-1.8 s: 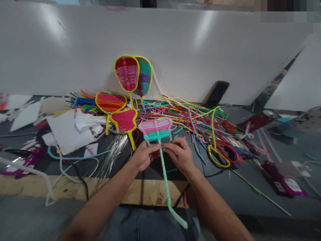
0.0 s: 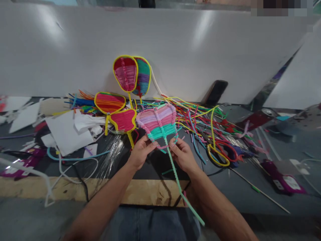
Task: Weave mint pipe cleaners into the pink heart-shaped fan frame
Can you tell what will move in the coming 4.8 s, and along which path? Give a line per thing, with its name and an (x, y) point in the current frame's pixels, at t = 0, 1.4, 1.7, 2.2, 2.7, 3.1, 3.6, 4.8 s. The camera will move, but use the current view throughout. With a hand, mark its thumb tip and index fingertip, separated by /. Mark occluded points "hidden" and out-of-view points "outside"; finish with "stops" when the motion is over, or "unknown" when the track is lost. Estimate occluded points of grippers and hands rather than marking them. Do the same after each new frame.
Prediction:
left hand: (158, 142)/(157, 137) (164, 148)/(162, 141) (164, 147)/(162, 141) (163, 146)/(162, 139) (161, 142)/(158, 136) (161, 142)/(157, 136) (160, 143)/(154, 133) (161, 145)/(158, 137)
right hand: (170, 143)/(171, 146) (168, 146)/(168, 148) (167, 146)/(166, 146) (165, 150)/(164, 150) (166, 147)/(164, 146) (167, 147)/(166, 147) (162, 151)/(160, 153) (164, 147)/(162, 148)

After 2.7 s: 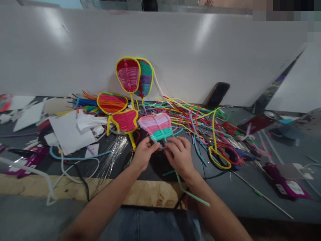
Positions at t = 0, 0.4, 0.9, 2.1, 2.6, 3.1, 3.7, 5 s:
pink and mint heart-shaped fan: (157, 127) (156, 127) (158, 129) (161, 130) (166, 129) (160, 126) (174, 126) (173, 128)
left hand: (162, 143)/(160, 137) (162, 143)/(159, 137) (161, 144)/(155, 134) (163, 146)/(160, 138) (163, 146)/(162, 137) (156, 139)/(155, 132) (164, 151)/(163, 141) (163, 150)/(162, 141)
right hand: (167, 148)/(165, 147) (168, 148)/(167, 149) (163, 152)/(162, 154) (165, 148)/(164, 149) (162, 153)/(164, 153) (179, 138)/(181, 135) (172, 142)/(170, 144) (167, 146)/(166, 152)

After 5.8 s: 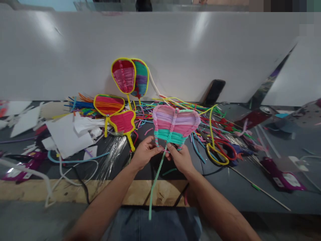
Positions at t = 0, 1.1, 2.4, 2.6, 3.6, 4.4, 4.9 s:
pink and mint heart-shaped fan: (173, 125) (171, 127) (175, 125) (176, 125) (165, 124) (176, 124) (182, 125)
left hand: (164, 149)/(161, 141) (163, 154)/(164, 148) (166, 149)/(165, 148) (165, 149)/(164, 149) (159, 143)/(158, 146) (160, 148)/(163, 150) (160, 148)/(162, 149)
right hand: (167, 143)/(167, 149) (169, 142)/(166, 142) (168, 142)/(165, 142) (169, 142)/(165, 142) (164, 148)/(164, 147) (164, 149)/(166, 150) (165, 150)/(164, 151)

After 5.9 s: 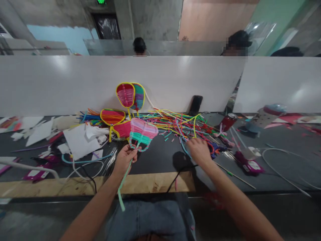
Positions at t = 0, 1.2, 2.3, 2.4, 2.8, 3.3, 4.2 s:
pink and mint heart-shaped fan: (142, 133) (158, 135) (160, 137) (161, 137) (160, 137) (158, 136) (164, 133)
left hand: (139, 149)/(135, 147) (156, 147)/(155, 144) (158, 143)/(157, 143) (159, 143)/(157, 143) (155, 140)/(155, 143) (152, 140)/(149, 147) (157, 154)/(157, 141)
right hand: (190, 145)/(186, 145) (158, 147)/(159, 153) (161, 146)/(162, 149) (163, 144)/(162, 147) (166, 140)/(166, 148) (166, 140)/(168, 147) (168, 138)/(168, 143)

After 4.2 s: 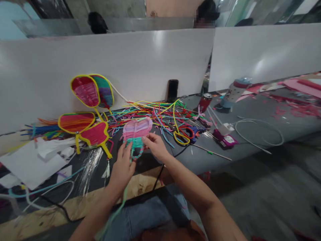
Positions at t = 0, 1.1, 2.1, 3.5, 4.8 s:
pink and mint heart-shaped fan: (136, 133) (103, 161) (139, 167) (127, 149) (135, 153)
left hand: (136, 157)/(133, 142) (105, 186)/(98, 171) (93, 194)/(99, 182) (109, 159)/(112, 148) (131, 180)/(131, 165)
right hand: (142, 138)/(144, 142) (213, 154)/(212, 151) (173, 133)/(172, 126) (152, 109)/(151, 107) (185, 98)/(184, 98)

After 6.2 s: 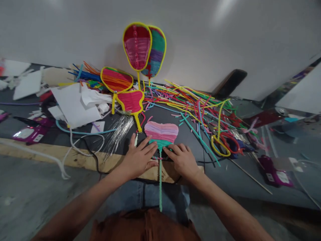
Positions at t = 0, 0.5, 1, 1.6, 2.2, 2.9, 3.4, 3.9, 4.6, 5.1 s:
pink and mint heart-shaped fan: (161, 135) (161, 135) (161, 135) (161, 135) (161, 135) (161, 135) (161, 135) (161, 135) (164, 131) (167, 115)
mint green pipe cleaner: (200, 139) (200, 139) (200, 139) (200, 139) (200, 139) (200, 139) (208, 134) (193, 155) (186, 158) (209, 136)
left hand: (158, 162)/(160, 148) (158, 162)/(162, 146) (160, 159)/(162, 141) (163, 156)/(161, 136) (163, 142)/(161, 126) (150, 151)/(151, 136) (165, 173)/(163, 155) (160, 165)/(158, 150) (159, 159)/(154, 143) (167, 137)/(165, 134)
right hand: (172, 156)/(163, 148) (170, 155)/(162, 147) (168, 152)/(162, 144) (167, 144)/(163, 138) (172, 134)/(166, 126) (194, 136)/(193, 130) (213, 135)/(207, 129) (180, 149)/(179, 148) (175, 143)/(180, 139) (198, 134)/(194, 127)

